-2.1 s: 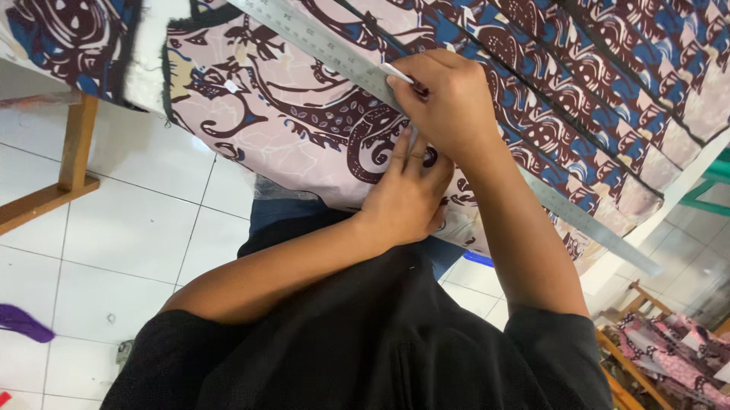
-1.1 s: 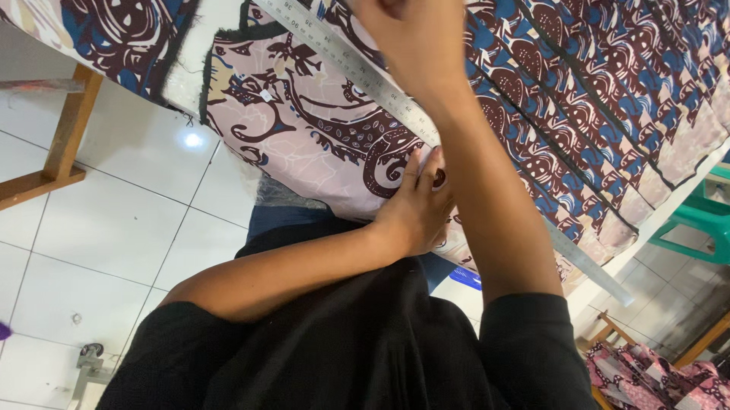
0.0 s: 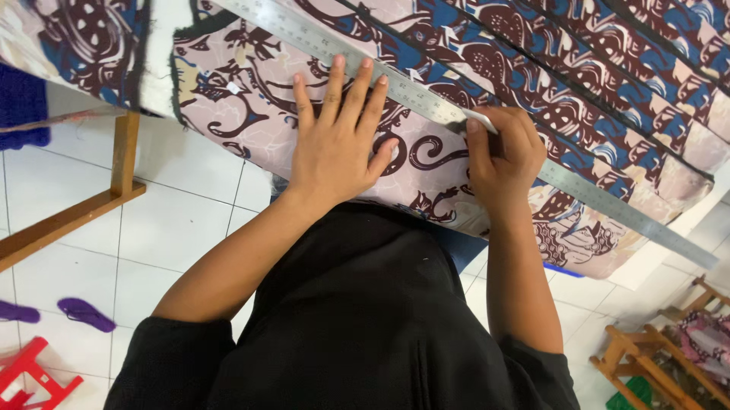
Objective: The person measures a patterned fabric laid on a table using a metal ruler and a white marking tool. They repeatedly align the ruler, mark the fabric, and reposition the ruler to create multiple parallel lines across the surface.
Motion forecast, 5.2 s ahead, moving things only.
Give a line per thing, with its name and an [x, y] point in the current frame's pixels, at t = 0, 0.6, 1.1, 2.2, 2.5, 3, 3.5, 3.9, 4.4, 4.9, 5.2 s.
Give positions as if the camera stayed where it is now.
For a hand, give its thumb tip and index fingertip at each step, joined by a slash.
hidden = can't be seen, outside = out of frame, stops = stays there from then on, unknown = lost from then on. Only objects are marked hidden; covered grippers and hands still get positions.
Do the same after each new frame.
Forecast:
long metal ruler: [452, 116] [504, 132] [514, 145] [519, 146] [531, 152] [516, 142] [528, 153] [530, 159] [528, 158] [530, 162] [534, 167]
white tailor's chalk: [480, 120] [546, 176] [529, 186] [529, 185] [532, 182] [543, 134] [561, 157] [607, 201] [652, 238] [616, 241] [593, 243]
left hand: [395, 141]/[381, 77] [411, 137]/[392, 74] [407, 140]/[394, 71] [434, 163]/[439, 96] [475, 198]/[496, 148] [486, 191]/[502, 146] [487, 195]/[509, 150] [494, 201]/[515, 158] [494, 203]/[514, 159] [493, 205]/[513, 161] [493, 203]/[508, 163]
right hand: [474, 117]/[479, 113] [539, 176]/[554, 171] [525, 194]/[538, 184] [523, 194]/[538, 186] [528, 186]/[545, 176] [547, 144]/[557, 136] [564, 167]/[572, 156] [610, 209]/[618, 204] [653, 244]/[657, 242] [690, 276]/[699, 277] [592, 244]/[601, 246]

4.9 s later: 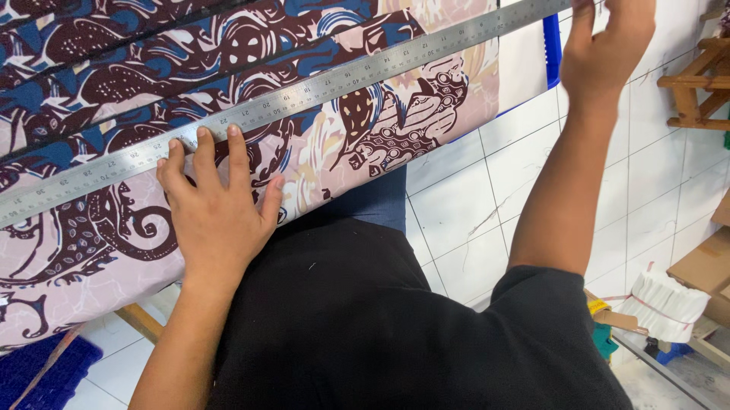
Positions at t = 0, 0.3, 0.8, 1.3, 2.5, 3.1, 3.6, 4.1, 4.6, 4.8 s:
long metal ruler: [246, 115] [254, 116] [262, 119] [264, 105] [263, 100] [206, 127] [179, 142] [170, 145] [163, 148] [229, 120]
white tailor's chalk: [436, 67] [413, 96] [401, 105] [402, 85] [403, 77] [383, 79] [390, 79] stops
left hand: [276, 176]/[234, 131] [276, 174]/[235, 137] [250, 199]/[201, 163] [130, 225]/[52, 204] [134, 224]/[55, 202] [102, 242]/outside [52, 254]/outside outside outside outside
right hand: outside [416, 97]/[422, 92] [395, 102]/[403, 95] [398, 84]/[403, 76] [401, 76]/[401, 70] [384, 77]/[382, 58] [384, 74]/[391, 59] [388, 73]/[390, 56] stops

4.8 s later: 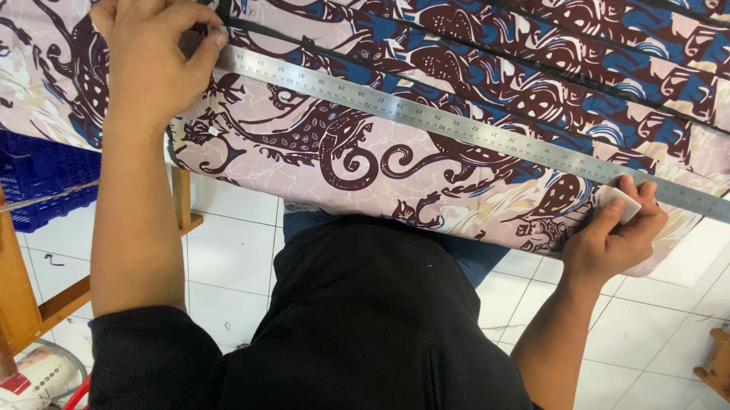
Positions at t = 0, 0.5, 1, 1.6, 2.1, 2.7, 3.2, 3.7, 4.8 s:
long metal ruler: [456, 128] [457, 128] [456, 127] [460, 122] [462, 121] [464, 119] [470, 118] [518, 129] [534, 139]
white tailor's chalk: [618, 203] [620, 201] [619, 199] [625, 200] [622, 197] [620, 201] [622, 199] [632, 204] [634, 206]
left hand: [210, 47]/[207, 33] [209, 45]/[211, 39] [174, 28]/[173, 19] [189, 89]/[152, 44] [124, 56]/[134, 35] [262, 96]/[251, 49] [275, 95]/[258, 46] [288, 91]/[274, 45] [283, 98]/[279, 54]
right hand: [623, 199]/[633, 191] [625, 197]/[635, 189] [624, 196]/[633, 189] [628, 197]/[636, 188] [626, 195]/[638, 185] [624, 198]/[634, 189] [627, 197]/[638, 189] [636, 204]/[646, 187] [637, 205]/[643, 194]

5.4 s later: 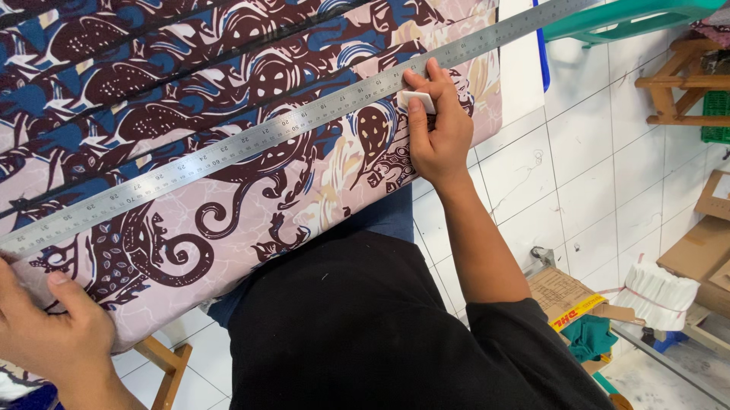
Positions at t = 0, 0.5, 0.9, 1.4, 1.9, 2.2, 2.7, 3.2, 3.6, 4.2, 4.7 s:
long metal ruler: [287, 125] [288, 125] [287, 126] [284, 126] [285, 125] [284, 125] [283, 126] [250, 137] [252, 135] [258, 133] [253, 140]
white tailor's chalk: [416, 100] [416, 100] [415, 101] [415, 100] [416, 99] [415, 98] [413, 98] [403, 98] [406, 95] [407, 94] [248, 140]
left hand: [60, 293]/[9, 272] [61, 294]/[8, 271] [60, 297]/[8, 272] [55, 299]/[10, 277] [56, 295]/[10, 275] [59, 290]/[7, 267] [69, 284]/outside [158, 229]/[86, 205] [156, 229]/[87, 204] [204, 227]/[149, 196] [219, 220]/[164, 195]
right hand: [415, 98]/[413, 89] [414, 97]/[414, 83] [413, 98]/[415, 88] [414, 98]/[413, 85] [414, 96]/[413, 85] [413, 96]/[412, 82] [411, 96]/[411, 85] [404, 96]/[401, 78] [406, 93]/[401, 73] [408, 93]/[402, 73] [265, 142]/[252, 136]

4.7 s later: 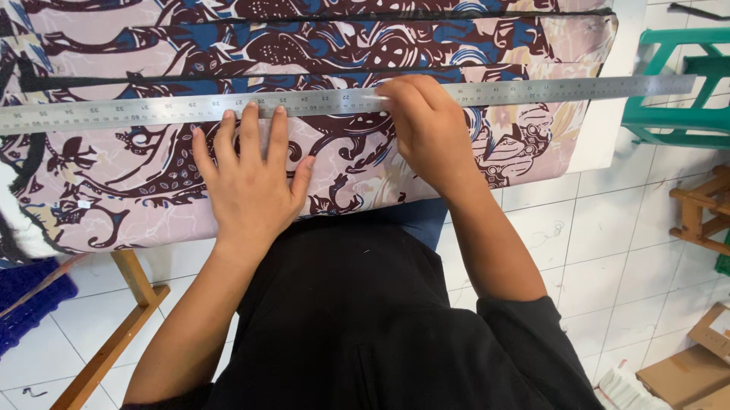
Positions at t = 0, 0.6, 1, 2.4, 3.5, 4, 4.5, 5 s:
long metal ruler: [374, 100] [338, 100] [280, 99] [266, 106] [375, 116] [385, 117] stops
white tailor's chalk: [380, 96] [338, 85] [242, 94] [196, 74] [414, 107] [533, 108] [592, 108] [599, 94]
left hand: [310, 156]/[277, 114] [309, 158]/[276, 111] [302, 162]/[250, 110] [294, 173]/[262, 116] [315, 186]/[303, 122] [323, 197]/[309, 125] stops
right hand: [390, 104]/[387, 93] [358, 90]/[343, 77] [264, 98]/[242, 82] [205, 77]/[172, 54] [441, 112]/[420, 105] [552, 112]/[543, 109] [611, 118]/[599, 114] [593, 101]/[610, 84]

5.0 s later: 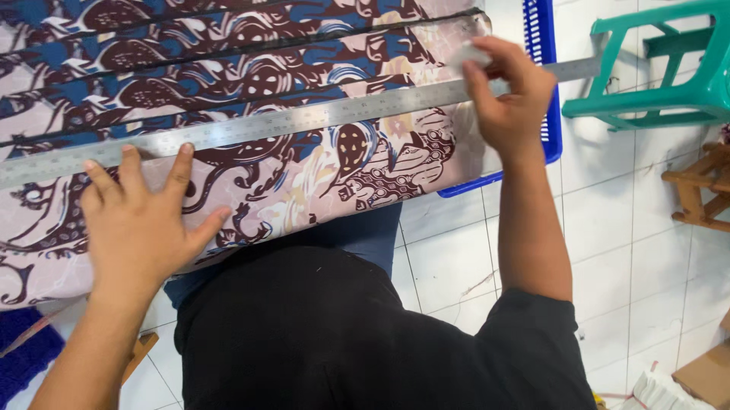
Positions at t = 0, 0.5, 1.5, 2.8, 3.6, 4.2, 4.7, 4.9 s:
long metal ruler: [268, 125] [233, 123] [175, 113] [255, 87] stops
white tailor's chalk: [470, 58] [361, 83] [379, 104] [378, 97] [381, 95] [366, 79] stops
left hand: [224, 208]/[187, 148] [122, 208]/[48, 175] [99, 187]/[14, 152] [109, 178]/[32, 139] [107, 177]/[33, 142] [108, 178]/[38, 142] [108, 170]/[39, 138] [107, 170]/[38, 138]
right hand: [469, 67]/[474, 45] [365, 88]/[368, 70] [384, 105]/[388, 101] [381, 98]/[390, 87] [386, 97]/[389, 88] [370, 84]/[374, 75] [369, 77]/[375, 75] [370, 78]/[376, 75]

